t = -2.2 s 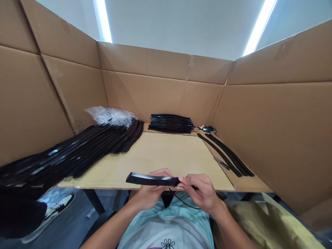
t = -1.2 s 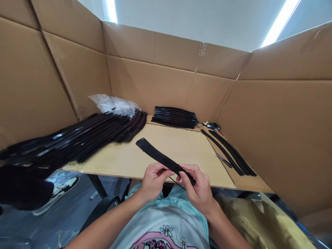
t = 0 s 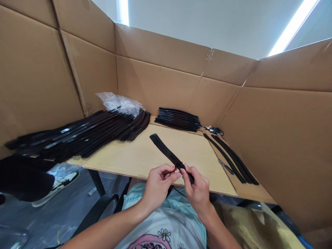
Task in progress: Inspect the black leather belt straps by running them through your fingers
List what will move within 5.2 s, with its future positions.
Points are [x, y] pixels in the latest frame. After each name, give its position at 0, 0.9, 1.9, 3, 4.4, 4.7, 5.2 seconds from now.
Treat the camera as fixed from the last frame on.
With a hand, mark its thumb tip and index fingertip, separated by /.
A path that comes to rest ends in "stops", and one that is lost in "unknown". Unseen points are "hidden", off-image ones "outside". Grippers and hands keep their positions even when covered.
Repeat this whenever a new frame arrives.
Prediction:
black leather strap: [180, 165] [176, 182] [176, 179] [180, 173] [182, 176] [182, 178] [184, 189]
thin black cord: [178, 192] hidden [163, 168] [183, 193] hidden hidden hidden
left hand: [181, 173]/[177, 173] [171, 175]/[172, 178] [156, 164]/[156, 165] [182, 179]/[183, 172] [176, 173]/[179, 171] [177, 178]/[178, 174] [176, 187]/[176, 186]
right hand: [183, 172]/[180, 174] [177, 182]/[178, 186] [181, 182]/[174, 178] [183, 176]/[181, 169] [184, 176]/[181, 168] [185, 180]/[181, 172] [187, 191]/[185, 182]

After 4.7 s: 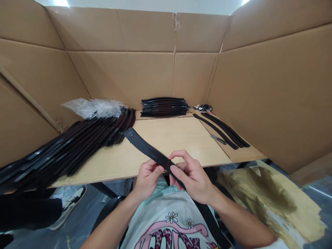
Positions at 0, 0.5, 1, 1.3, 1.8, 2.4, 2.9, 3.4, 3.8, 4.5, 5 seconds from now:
black leather strap: [170, 167] [173, 177] [174, 178] [173, 174] [172, 163] [170, 156] [163, 161] [167, 166] stops
left hand: [164, 169]/[168, 163] [164, 178]/[167, 176] [166, 180]/[170, 176] [165, 177]/[168, 177] [167, 161]/[166, 169] [166, 159]/[164, 168] [169, 166]/[167, 161] [167, 170]/[166, 165] [165, 172]/[167, 164] [164, 169]/[162, 167] [167, 167]/[165, 168]
right hand: [172, 168]/[168, 161] [175, 179]/[172, 170] [177, 180]/[174, 172] [175, 175]/[172, 164] [173, 162]/[170, 154] [173, 162]/[168, 156] [169, 169]/[162, 159] [166, 176]/[166, 155] [165, 179]/[168, 165] [167, 167]/[162, 158] [171, 159]/[169, 182]

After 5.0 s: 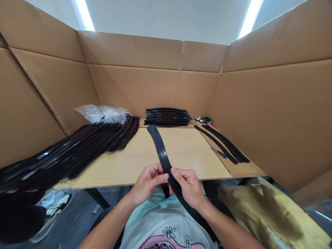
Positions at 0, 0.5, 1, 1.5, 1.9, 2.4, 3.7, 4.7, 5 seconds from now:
black leather strap: [169, 172] [166, 170] [163, 169] [164, 170] [165, 170] [166, 168] [162, 168] stops
thin black cord: hidden [160, 179] [162, 180] [160, 181] [161, 181] hidden [163, 181] [158, 180] [153, 184]
left hand: [169, 176]/[166, 177] [163, 171]/[162, 170] [166, 176]/[162, 168] [164, 175]/[166, 169] [163, 174]/[166, 167] [164, 168]/[166, 169] [168, 176]/[163, 168] [164, 170]/[156, 170] [163, 168]/[155, 168]
right hand: [173, 168]/[170, 191] [170, 175]/[159, 166] [167, 181]/[163, 159] [165, 184]/[165, 166] [166, 182]/[165, 166] [166, 180]/[166, 163] [168, 182]/[164, 165] [166, 178]/[172, 177] [168, 173]/[165, 171]

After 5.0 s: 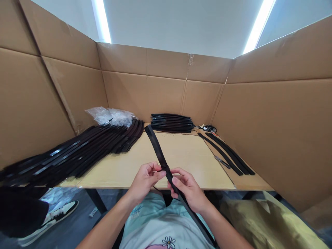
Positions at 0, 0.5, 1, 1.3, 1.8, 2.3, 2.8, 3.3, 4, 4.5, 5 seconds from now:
black leather strap: [168, 172] [169, 174] [171, 174] [170, 173] [171, 178] [171, 174] [172, 179] [174, 178] [174, 175] [175, 172] [172, 174]
thin black cord: [157, 188] [164, 192] [171, 196] [176, 198] hidden hidden hidden hidden hidden hidden hidden
left hand: [167, 173]/[159, 173] [169, 177]/[161, 179] [169, 173]/[159, 178] [172, 181]/[160, 177] [173, 182]/[160, 184] [168, 174]/[159, 180] [174, 184]/[164, 184] [175, 184]/[164, 185] [170, 173]/[160, 183] [170, 172]/[162, 180] [172, 179]/[165, 181]
right hand: [173, 179]/[169, 176] [169, 185]/[174, 185] [177, 175]/[179, 183] [174, 179]/[171, 174] [171, 193]/[175, 188] [177, 178]/[179, 183] [170, 192]/[176, 186] [177, 175]/[180, 187] [176, 176]/[179, 184] [180, 171]/[181, 179] [172, 181]/[168, 174]

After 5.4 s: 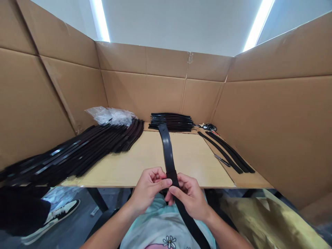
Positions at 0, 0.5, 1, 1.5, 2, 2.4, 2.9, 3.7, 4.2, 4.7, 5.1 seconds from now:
black leather strap: [172, 178] [171, 173] [170, 175] [171, 174] [174, 171] [172, 173] [174, 174] [172, 179] [173, 173] [171, 179] [175, 177]
left hand: [173, 181]/[163, 183] [171, 173]/[163, 177] [173, 181]/[165, 178] [169, 176]/[161, 179] [168, 172]/[161, 178] [172, 174]/[163, 179] [175, 176]/[164, 183] [172, 185]/[164, 183] [170, 174]/[160, 181] [174, 187]/[166, 181] [174, 182]/[167, 184]
right hand: [169, 188]/[166, 187] [172, 179]/[170, 179] [172, 185]/[168, 179] [173, 184]/[171, 170] [173, 181]/[173, 175] [176, 177]/[171, 178] [178, 172]/[177, 192] [173, 190]/[171, 185] [180, 177]/[181, 184] [170, 192]/[172, 185] [182, 173]/[182, 186]

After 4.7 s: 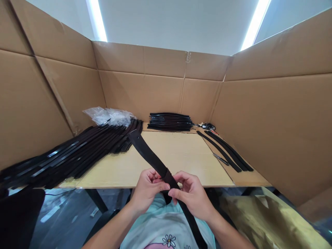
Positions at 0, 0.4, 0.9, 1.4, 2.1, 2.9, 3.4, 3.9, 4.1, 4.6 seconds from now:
black leather strap: [169, 179] [173, 176] [173, 174] [170, 171] [167, 173] [172, 175] [168, 173] [172, 172] [172, 172] [168, 170]
left hand: [172, 187]/[165, 181] [172, 182]/[165, 183] [170, 176]/[164, 184] [165, 171]/[158, 183] [170, 177]/[162, 180] [171, 178]/[162, 183] [171, 180]/[165, 176] [172, 177]/[164, 183] [172, 177]/[164, 183] [162, 165]/[164, 176]
right hand: [168, 192]/[170, 184] [180, 173]/[180, 185] [179, 171]/[178, 184] [177, 173]/[178, 182] [168, 183]/[167, 174] [177, 171]/[176, 184] [168, 184]/[166, 177] [177, 170]/[178, 182] [177, 170]/[178, 182] [172, 176]/[171, 173]

